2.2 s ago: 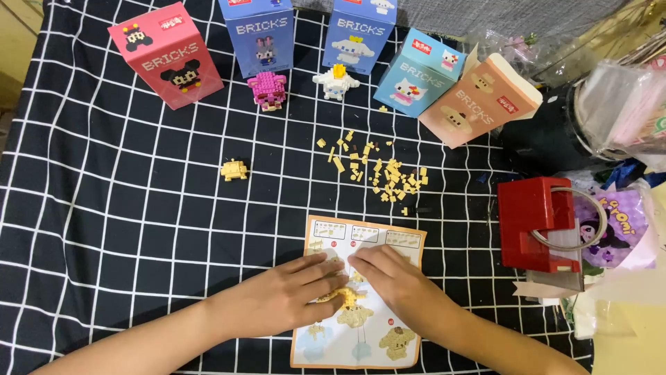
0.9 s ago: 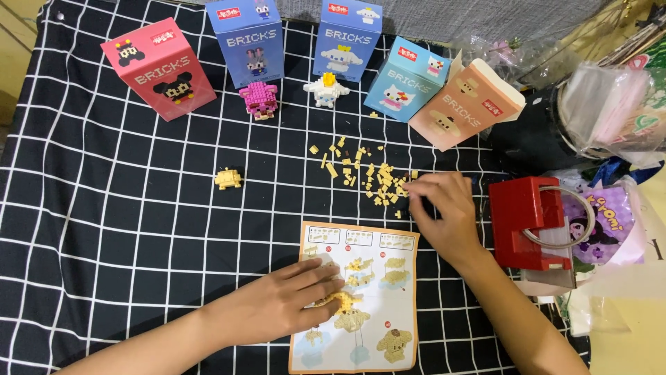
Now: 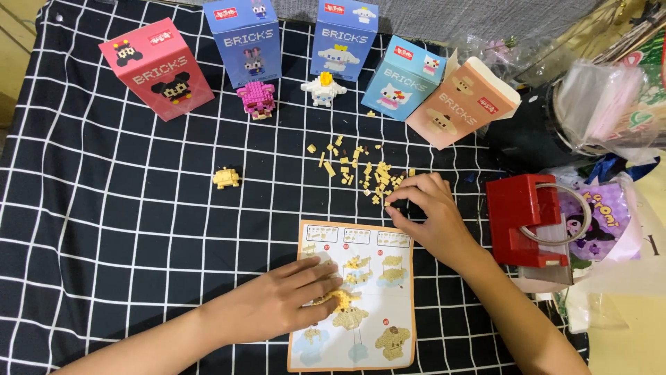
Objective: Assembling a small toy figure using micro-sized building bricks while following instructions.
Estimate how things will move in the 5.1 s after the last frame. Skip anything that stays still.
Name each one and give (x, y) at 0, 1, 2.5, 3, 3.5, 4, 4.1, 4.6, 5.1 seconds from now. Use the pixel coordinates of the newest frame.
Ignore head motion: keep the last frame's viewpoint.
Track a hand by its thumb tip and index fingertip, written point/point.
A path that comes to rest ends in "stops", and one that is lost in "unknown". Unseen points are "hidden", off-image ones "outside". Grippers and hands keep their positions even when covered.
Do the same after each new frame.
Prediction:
tiny yellow brick: hidden hidden (384, 209) (363, 240) stops
left hand: (321, 306)/(335, 301) (321, 305)/(335, 300) (322, 305)/(336, 299) (326, 308)/(339, 302) (335, 316)/(342, 307) (325, 215)/(317, 218) (322, 166)/(323, 167) (326, 167)/(340, 160) (324, 166)/(332, 165)
right hand: (389, 213)/(387, 202) (418, 188)/(414, 178) (389, 214)/(386, 205) (371, 244)/(364, 237) (396, 202)/(391, 187) (392, 201)/(390, 183) (394, 197)/(393, 178) (392, 199)/(381, 179) (395, 172)/(382, 164)

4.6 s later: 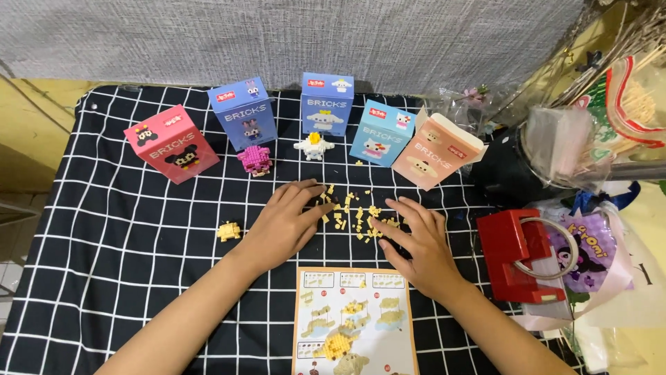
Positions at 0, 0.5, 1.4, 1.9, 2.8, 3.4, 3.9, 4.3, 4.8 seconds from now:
left hand: (319, 216)/(331, 208) (317, 215)/(324, 214) (326, 219)/(322, 215) (316, 212)/(321, 211) (291, 202)/(312, 193) (298, 205)/(314, 197) (314, 226)/(340, 211) (313, 220)/(332, 197) (300, 208)/(316, 204)
right hand: (383, 242)/(372, 223) (385, 216)/(372, 209) (403, 220)/(379, 219) (409, 219)/(388, 233) (387, 243)/(362, 253) (349, 192)/(344, 192) (352, 195)/(353, 197) (374, 299)/(363, 298) (407, 235)/(396, 224)

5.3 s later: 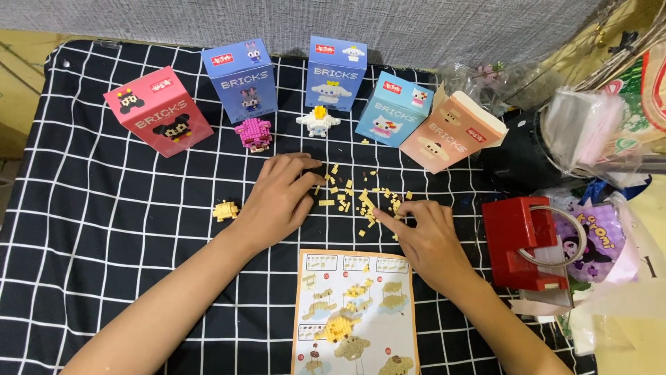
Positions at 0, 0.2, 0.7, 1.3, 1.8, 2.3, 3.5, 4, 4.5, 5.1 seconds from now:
tiny yellow brick: hidden hidden hidden hidden hidden (385, 227) (396, 238) (391, 254) hidden hidden
left hand: (305, 189)/(321, 187) (305, 190)/(321, 188) (306, 191)/(321, 191) (308, 192)/(318, 198) (311, 193)/(317, 201) (298, 183)/(312, 178) (313, 189)/(317, 186) (325, 198)/(329, 196) (337, 214)/(338, 213) (322, 296)/(320, 278)
right hand: (403, 228)/(377, 214) (423, 221)/(400, 207) (427, 219)/(407, 218) (415, 228)/(389, 216) (403, 233)/(379, 220) (390, 237)/(384, 232) (400, 246)/(401, 235) (395, 258)/(392, 252) (368, 294)/(348, 277) (373, 301)/(356, 283)

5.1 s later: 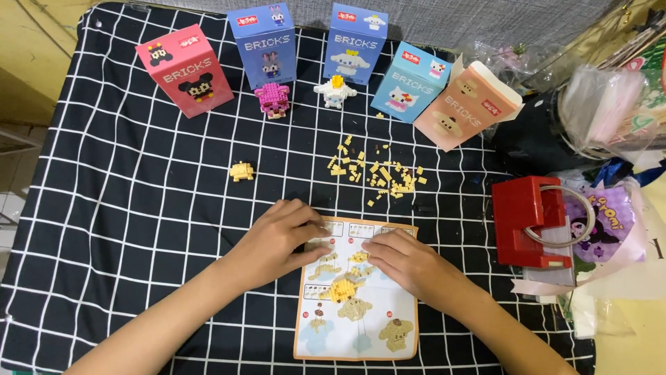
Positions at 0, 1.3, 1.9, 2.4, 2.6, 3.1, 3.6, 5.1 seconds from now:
small flat yellow brick: hidden hidden (351, 176) (359, 193) (350, 227) stops
right hand: (378, 266)/(363, 247) (371, 170)/(373, 171) (354, 170)/(355, 173) (363, 191)/(367, 197) (354, 225)/(358, 229) (349, 196)/(342, 202) (345, 168)/(344, 165) (397, 159)/(394, 162)

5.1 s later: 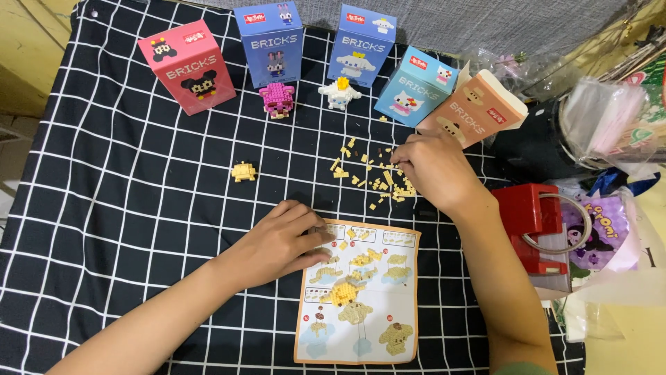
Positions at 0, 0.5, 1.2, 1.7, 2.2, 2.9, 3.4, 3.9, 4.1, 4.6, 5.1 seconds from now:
small yellow brick: (364, 158) (364, 160) (360, 233) hidden hidden hidden hidden hidden hidden hidden hidden
left hand: (329, 256)/(327, 241) (327, 257)/(333, 250) (334, 257)/(340, 236) (342, 253)/(342, 243) (345, 260)/(351, 237) (343, 262)/(346, 241) (343, 261)/(345, 242) (342, 261)/(344, 241) stops
right hand: (401, 163)/(399, 167) (365, 163)/(365, 163) (375, 244)/(365, 243) (389, 254)/(381, 252) (415, 217)/(406, 216) (425, 187)/(420, 182) (412, 194)/(410, 184) (409, 199)/(409, 198) (409, 204)/(411, 203) (412, 204)/(410, 202) (411, 204)/(407, 198)

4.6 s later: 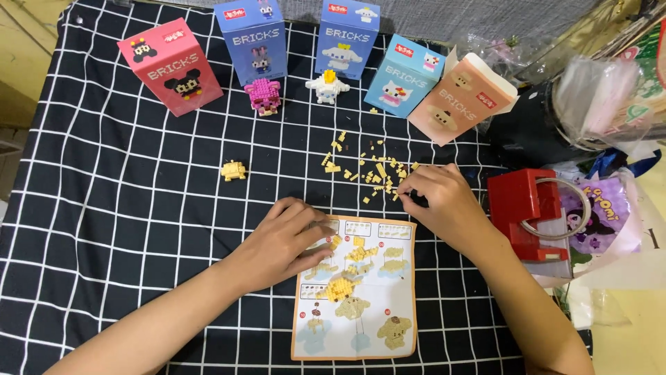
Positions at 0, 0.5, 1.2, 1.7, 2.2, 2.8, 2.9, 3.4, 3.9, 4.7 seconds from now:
tiny yellow brick: hidden hidden hidden hidden hidden hidden hidden hidden (370, 172) (335, 220)
left hand: (332, 252)/(331, 236) (332, 251)/(330, 238) (331, 250)/(332, 237) (332, 209)/(336, 203) (365, 155)/(361, 152) (328, 229)/(324, 226) (330, 231)/(325, 229) (330, 235)/(323, 228) (327, 231)/(323, 227) (327, 226)/(330, 222)
right hand: (404, 196)/(401, 194) (403, 195)/(398, 190) (401, 202)/(399, 202) (405, 183)/(401, 183) (414, 156)/(408, 150) (389, 147)/(385, 143) (389, 149)/(384, 146) (401, 182)/(396, 173) (374, 172)/(371, 171) (348, 224)/(337, 225)

